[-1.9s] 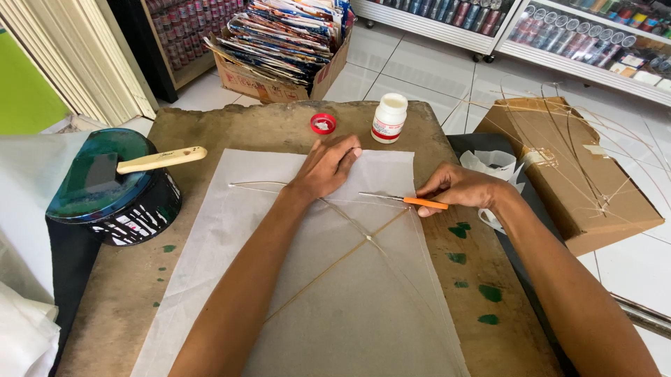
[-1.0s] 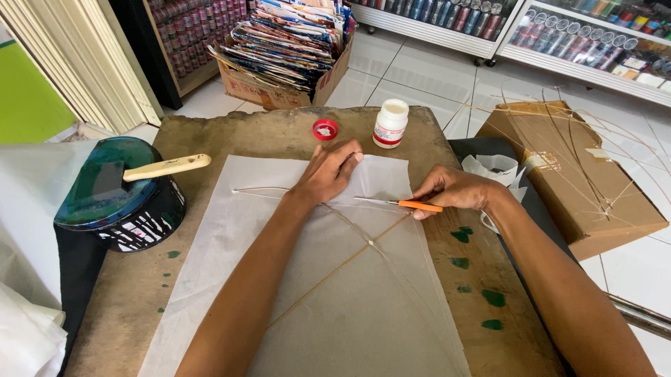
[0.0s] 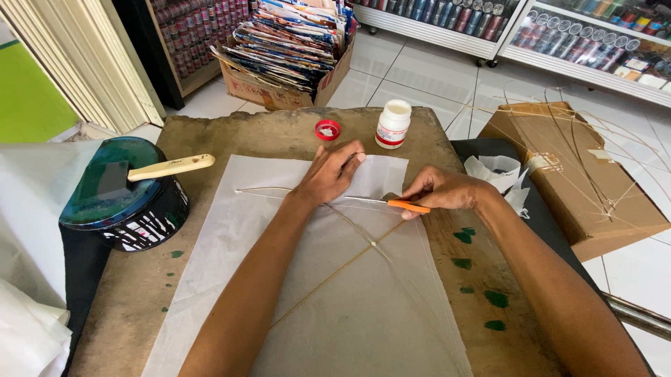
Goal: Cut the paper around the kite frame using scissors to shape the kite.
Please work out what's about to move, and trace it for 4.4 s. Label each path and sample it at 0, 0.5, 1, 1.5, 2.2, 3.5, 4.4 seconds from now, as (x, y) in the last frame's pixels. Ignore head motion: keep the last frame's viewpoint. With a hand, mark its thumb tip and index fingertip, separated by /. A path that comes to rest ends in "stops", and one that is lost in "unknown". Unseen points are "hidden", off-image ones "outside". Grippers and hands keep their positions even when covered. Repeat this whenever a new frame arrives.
orange-handled scissors: (394, 203) (387, 203) (385, 202) (381, 202) (376, 202) (371, 202) (368, 201)
white paper offcut strip: (375, 176) (375, 175) (374, 175) (374, 175) (376, 173) (354, 175) (346, 173)
left hand: (362, 157)/(358, 163) (361, 158)/(358, 163) (362, 157)/(358, 163) (363, 157)/(361, 163) (363, 154)/(361, 163) (335, 149)/(317, 166) (333, 145)/(318, 165)
right hand: (404, 220)/(394, 208) (396, 221)/(386, 209) (394, 221)/(382, 206) (390, 220)/(376, 204) (384, 221)/(370, 203) (379, 219)/(366, 204) (376, 218)/(365, 204)

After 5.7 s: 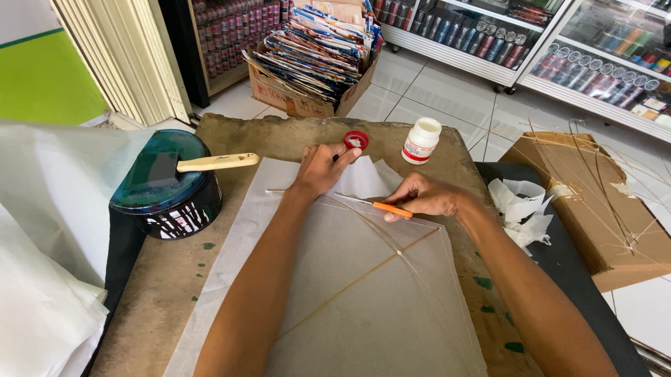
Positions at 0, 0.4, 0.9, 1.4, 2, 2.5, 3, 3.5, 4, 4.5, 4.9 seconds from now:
orange-handled scissors: (380, 205) (378, 205) (377, 205) (372, 203) (367, 202) (366, 203) (361, 201) (359, 200) (357, 199) (354, 198) (351, 197)
white paper offcut strip: (364, 176) (363, 176) (362, 176) (363, 173) (363, 172) (356, 175) (355, 174) (352, 174) (350, 173) (348, 171) (345, 170)
left hand: (359, 151)/(343, 170) (357, 151)/(343, 169) (358, 150)/(342, 169) (358, 151)/(343, 169) (358, 144)/(343, 169) (334, 148)/(316, 170) (336, 145)/(320, 168) (336, 141)/(318, 168) (338, 141)/(318, 168) stops
right hand: (386, 221)/(375, 206) (386, 220)/(374, 205) (385, 221)/(374, 207) (378, 220)/(368, 206) (372, 220)/(363, 205) (373, 220)/(363, 206) (367, 220)/(358, 207) (364, 219)/(356, 205) (362, 217)/(354, 203) (359, 216)/(350, 200) (356, 217)/(347, 200)

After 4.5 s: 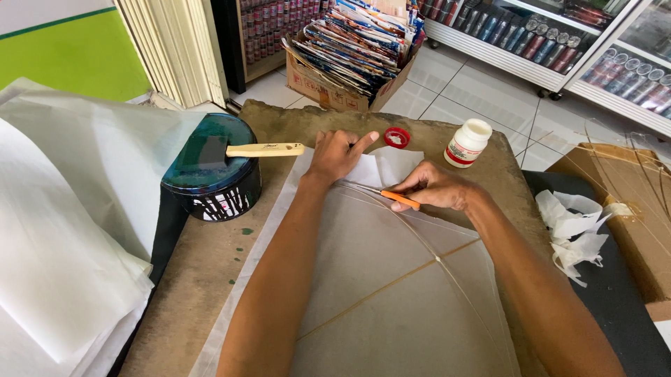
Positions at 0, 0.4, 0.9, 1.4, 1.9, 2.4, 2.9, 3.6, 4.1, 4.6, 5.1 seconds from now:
white paper offcut strip: (382, 167) (379, 165) (376, 164) (372, 164) (367, 164) (363, 164) (360, 165) (363, 167) stops
left hand: (377, 134)/(352, 160) (378, 136)/(354, 162) (373, 127)/(356, 161) (358, 132)/(339, 155) (360, 136)/(342, 157) (362, 135)/(341, 157) (362, 135)/(341, 158) (365, 138)/(340, 158) (364, 138)/(337, 158) (365, 137)/(337, 158) (359, 141)/(329, 160)
right hand: (391, 213)/(383, 196) (388, 213)/(380, 195) (386, 210)/(378, 194) (386, 210)/(377, 194) (388, 205)/(377, 191) (388, 205)/(377, 193) (381, 202)/(371, 191) (387, 202)/(375, 193) (393, 208)/(380, 197) (395, 204)/(383, 194) (401, 206)/(389, 196)

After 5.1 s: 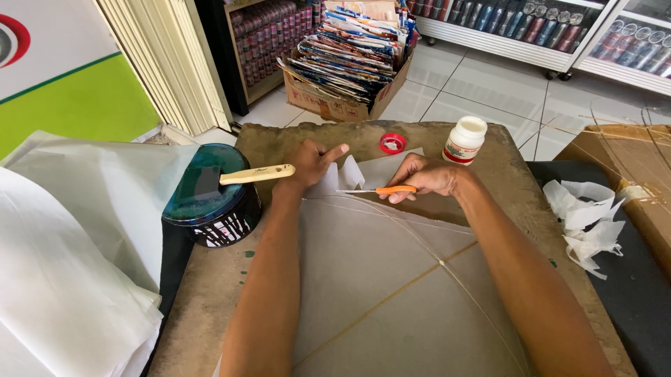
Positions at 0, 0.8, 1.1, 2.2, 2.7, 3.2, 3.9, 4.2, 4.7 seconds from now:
orange-handled scissors: (383, 191) (373, 189) (373, 189) (370, 189) (365, 188) (361, 188) (363, 188) (358, 188) (354, 189)
right hand: (391, 206)/(380, 198) (385, 206)/(372, 196) (385, 205)/(372, 196) (381, 204)/(369, 194) (377, 205)/(364, 193) (372, 202)/(360, 191) (374, 203)/(361, 193) (370, 203)/(358, 192) (366, 205)/(354, 193)

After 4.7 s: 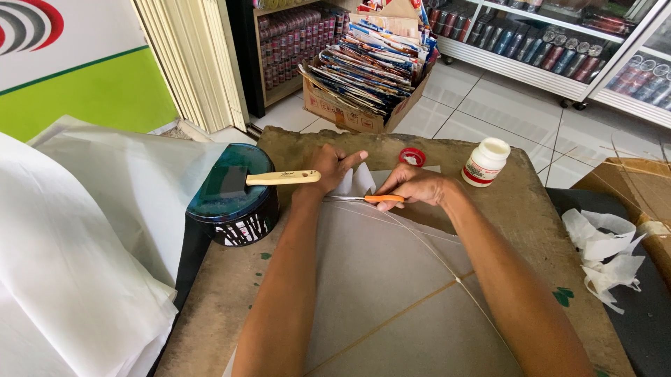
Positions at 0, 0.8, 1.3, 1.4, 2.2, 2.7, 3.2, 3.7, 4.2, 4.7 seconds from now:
orange-handled scissors: (370, 198) (370, 200) (364, 200) (363, 201) (356, 203) (352, 204) (364, 205) (440, 217) (456, 206) (449, 178)
white paper offcut strip: (363, 180) (365, 180) (360, 182) (360, 182) (357, 184) (355, 183) (357, 181) (390, 175) (398, 178) (407, 184)
left hand: (367, 157)/(341, 174) (370, 158)/(342, 176) (371, 158)/(343, 176) (371, 158)/(343, 176) (373, 159)/(346, 176) (373, 156)/(347, 173) (344, 120)/(332, 158) (352, 143)/(354, 139) (377, 147)/(376, 129) (409, 150)/(417, 135)
right hand: (382, 215)/(370, 202) (377, 216)/(365, 206) (370, 216)/(359, 206) (369, 216)/(360, 207) (357, 214)/(351, 206) (352, 217)/(346, 207) (371, 223)/(361, 207) (445, 243)/(437, 213) (460, 230)/(461, 202) (451, 200)/(454, 173)

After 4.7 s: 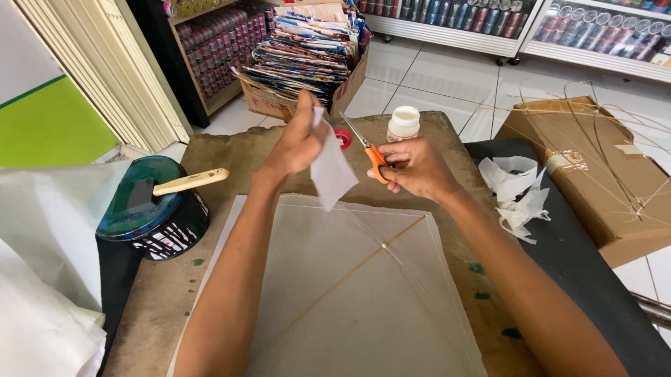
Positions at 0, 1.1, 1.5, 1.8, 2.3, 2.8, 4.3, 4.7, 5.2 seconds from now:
orange-handled scissors: (371, 153) (380, 141) (382, 138) (389, 137) (388, 135) (402, 130) (517, 204) (520, 189) (511, 197)
white paper offcut strip: (331, 165) (342, 136) (361, 150) (357, 136) (379, 151) (391, 147) (501, 211) (507, 209) hidden
left hand: (327, 133)/(329, 117) (343, 137)/(348, 127) (367, 123)/(380, 123) (353, 134)/(368, 130) (387, 142)/(396, 135) (395, 140)/(409, 124) (501, 212)/(501, 204) (503, 208)/(494, 217) (513, 225)/(500, 217)
right hand: (375, 173)/(377, 148) (385, 164)/(384, 136) (384, 163)/(385, 134) (392, 160)/(390, 131) (393, 160)/(392, 128) (398, 153)/(395, 122) (523, 215)/(514, 196) (526, 209)/(526, 185) (509, 215)/(516, 200)

